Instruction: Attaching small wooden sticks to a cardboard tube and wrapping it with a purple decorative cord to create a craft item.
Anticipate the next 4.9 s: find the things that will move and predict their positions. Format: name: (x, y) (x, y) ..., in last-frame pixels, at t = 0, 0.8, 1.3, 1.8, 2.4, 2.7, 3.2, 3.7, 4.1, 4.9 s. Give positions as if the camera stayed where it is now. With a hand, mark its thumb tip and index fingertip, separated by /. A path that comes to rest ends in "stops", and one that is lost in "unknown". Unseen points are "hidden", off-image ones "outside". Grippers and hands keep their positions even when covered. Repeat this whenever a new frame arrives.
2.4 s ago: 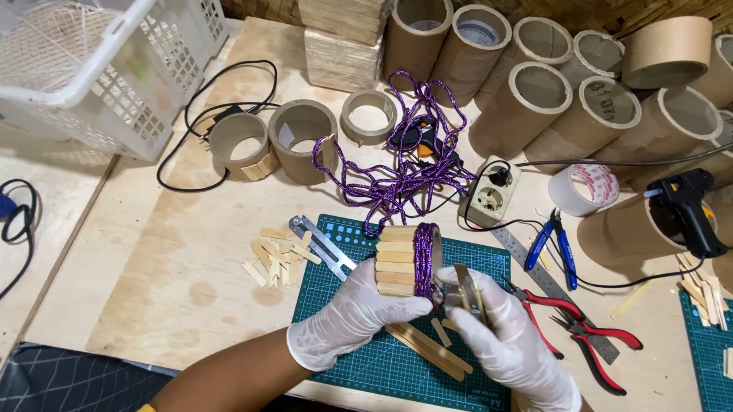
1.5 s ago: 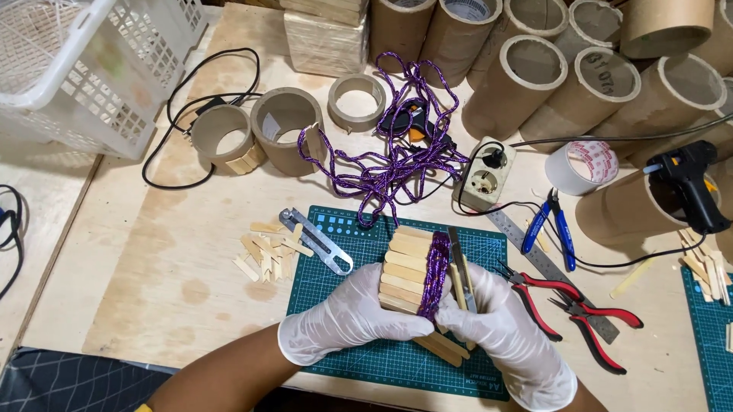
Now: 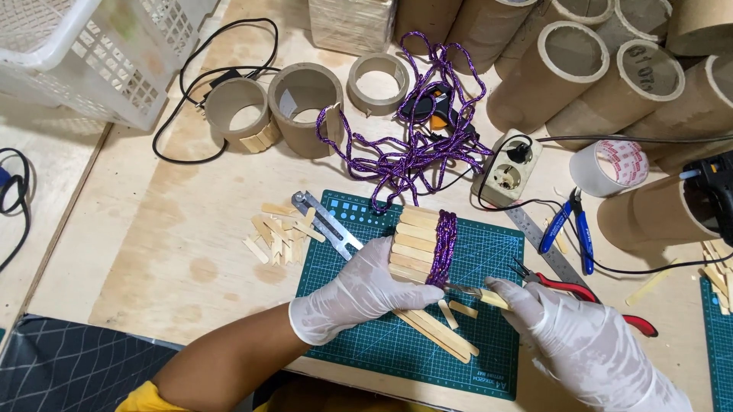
yellow utility knife: (490, 298) (488, 302) (487, 300) (485, 296) (490, 297) (487, 297) (510, 300) (492, 300) (488, 299) (484, 255)
left hand: (442, 294)/(441, 269) (444, 300)/(441, 276) (443, 301)/(443, 274) (442, 296)/(442, 275) (442, 300)/(443, 276) (442, 302)/(444, 278) (445, 297)/(440, 271) (442, 301)/(440, 274) (444, 303)/(444, 274) (450, 295)/(454, 257)
right hand: (526, 314)/(498, 280) (542, 327)/(501, 286) (539, 327)/(498, 285) (522, 308)/(495, 279) (532, 311)/(499, 280) (527, 308)/(496, 280) (520, 317)/(497, 283) (520, 318)/(499, 282) (525, 310)/(497, 277) (445, 280)/(463, 279)

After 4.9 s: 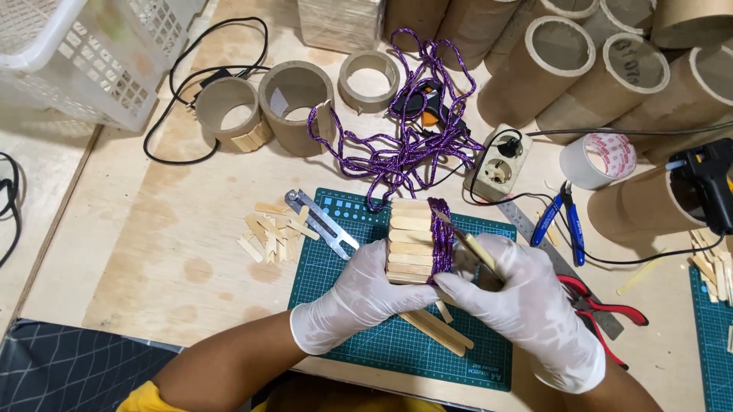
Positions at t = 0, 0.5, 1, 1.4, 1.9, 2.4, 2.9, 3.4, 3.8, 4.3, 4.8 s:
cardboard tube covered with wooden sticks and purple cord: (418, 240) (412, 239) (416, 241) (411, 237) (411, 239) (414, 242) (417, 244) (419, 245) (426, 249) stops
yellow utility knife: (479, 254) (489, 245) (506, 231) (504, 235) (498, 233) (487, 303) (483, 306) (476, 305) (473, 303) (479, 304) (478, 311)
short length of purple cord: (446, 238) (458, 228) (468, 229) (473, 231) (473, 231) (480, 250) (483, 254) (483, 264) (480, 273) stops
left hand: (445, 294)/(449, 256) (441, 291)/(443, 249) (442, 291)/(445, 242) (440, 286)/(435, 236) (444, 289)/(433, 235) (436, 294)/(435, 245) (437, 297)/(436, 247) (432, 291)/(433, 241) (431, 293)/(439, 243) (430, 296)/(438, 244) (426, 297)/(433, 243)
right hand: (440, 280)/(459, 278) (467, 272)/(453, 258) (465, 268)/(469, 264) (458, 266)/(455, 262) (449, 257)/(451, 261) (485, 314)/(470, 283) (486, 316)/(472, 288) (482, 324)/(472, 287) (476, 321)/(468, 292) (481, 327)/(476, 288) (478, 335)/(474, 295)

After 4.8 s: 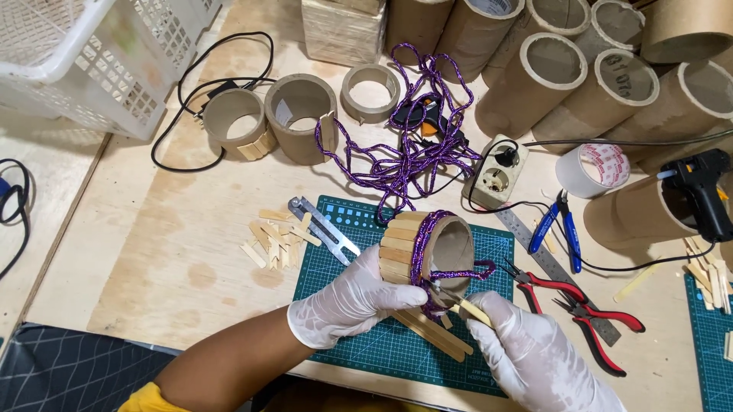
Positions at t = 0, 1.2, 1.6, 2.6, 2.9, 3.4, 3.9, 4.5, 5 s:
cardboard tube covered with wooden sticks and purple cord: (426, 252) (426, 253) (432, 261) (380, 210) (378, 212) (367, 212) stops
yellow utility knife: (474, 311) (487, 317) (486, 341) (528, 268) (543, 272) (540, 292) (536, 323) (530, 317) (521, 318)
short length of purple cord: (474, 272) (475, 275) (452, 290) (465, 264) (471, 265) (486, 277) (483, 280) (473, 276) (469, 290)
left hand: (423, 294)/(430, 244) (426, 300)/(432, 246) (440, 314)/(446, 265) (409, 249)/(410, 203) (402, 242)/(397, 217) (479, 298)/(481, 286) (469, 312)/(468, 299) (469, 309)/(461, 287) (468, 304)/(487, 275)
right hand: (475, 335)/(471, 295) (483, 329)/(479, 307) (447, 306)/(461, 276) (479, 272)/(477, 260) (492, 270)/(488, 260) (512, 301)/(515, 251) (554, 321)/(550, 299) (548, 315)/(545, 294) (538, 319)/(536, 293)

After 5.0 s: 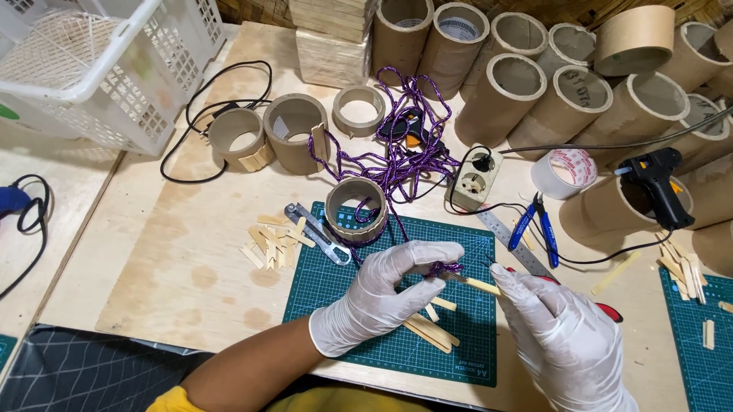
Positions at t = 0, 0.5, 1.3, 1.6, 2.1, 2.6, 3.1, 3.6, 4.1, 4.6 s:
cardboard tube covered with wooden sticks and purple cord: (356, 211) (356, 211) (356, 211) (356, 211) (356, 211) (356, 211) (360, 212) (370, 163) (397, 202) (405, 232)
yellow utility knife: (483, 286) (478, 286) (615, 279) (596, 292) (589, 309) stops
short length of purple cord: (442, 269) (432, 267) (426, 247) (441, 231) (482, 202) (591, 158) (601, 254) (576, 226) (506, 237) (490, 232)
left hand: (442, 282)/(456, 254) (439, 275)/(449, 256) (431, 255)/(443, 240) (446, 248)/(461, 221) (476, 212)/(497, 195) (353, 95)/(378, 74) (384, 249)/(370, 217) (349, 172)/(374, 149) (393, 210)/(392, 166) (407, 237)/(411, 200)
right hand: (508, 298)/(502, 271) (508, 301)/(497, 271) (612, 309)/(628, 272) (596, 304)/(602, 275) (471, 200)/(460, 192) (619, 137)/(606, 133) (596, 250)/(567, 238) (575, 218)/(552, 207) (493, 228)/(483, 210) (481, 227)/(492, 213)

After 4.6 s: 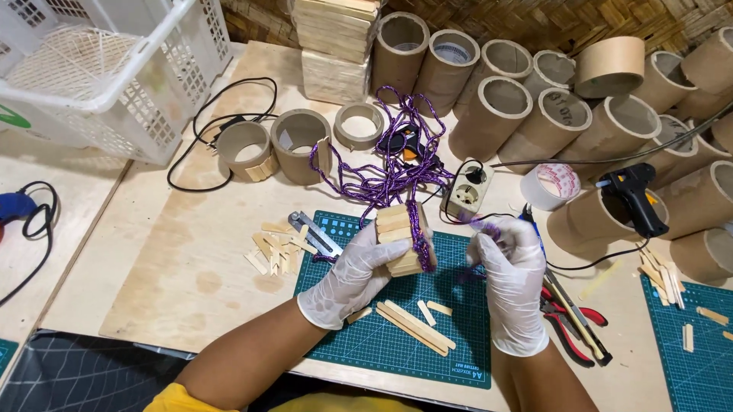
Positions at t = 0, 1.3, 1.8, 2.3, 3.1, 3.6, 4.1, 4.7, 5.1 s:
cardboard tube covered with wooden sticks and purple cord: (405, 238) (406, 236) (407, 236) (409, 237) (407, 235) (404, 232) stops
short length of purple cord: (483, 238) (462, 254) (467, 267) (470, 293) (470, 291) (467, 278) (485, 286) (483, 272) (491, 281)
left hand: (407, 243)/(411, 209) (415, 250)/(408, 215) (425, 262)/(410, 210) (429, 269)/(410, 210) (437, 268)/(419, 211) (430, 262)/(413, 210) (428, 259)/(412, 211) (423, 249)/(411, 210) (424, 253)/(410, 208)
right hand: (475, 234)/(485, 221) (467, 252)/(472, 244) (469, 254)/(475, 246) (456, 265)/(458, 253) (460, 255)/(457, 241) (448, 263)/(454, 245) (462, 247)/(466, 236) (495, 232)/(507, 224) (507, 233)/(519, 228)

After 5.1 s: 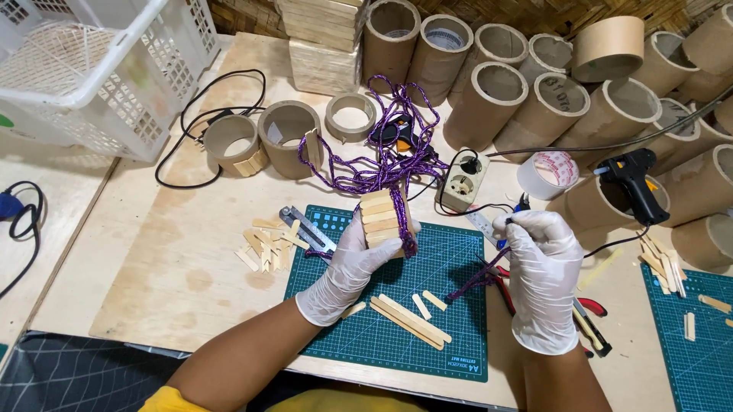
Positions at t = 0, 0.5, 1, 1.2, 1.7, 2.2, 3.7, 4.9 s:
cardboard tube covered with wooden sticks and purple cord: (387, 222) (388, 222) (391, 224) (394, 227) (410, 236) (429, 252) (435, 267) (435, 267)
short length of purple cord: (483, 272) (486, 280) (490, 290) (482, 288) (496, 301) (512, 289) (463, 300) (445, 279)
left hand: (414, 244)/(399, 199) (414, 245)/(395, 194) (417, 252)/(397, 199) (421, 257)/(404, 203) (422, 271)/(422, 227) (427, 282)/(439, 266) (432, 282)/(439, 272) (423, 274)/(426, 261)
right hand: (500, 223)/(511, 217) (511, 221)/(509, 222) (509, 225)/(512, 218) (497, 226)/(499, 218) (532, 243)/(535, 234) (591, 221)/(601, 215) (503, 307)/(476, 284) (464, 294)/(465, 280)

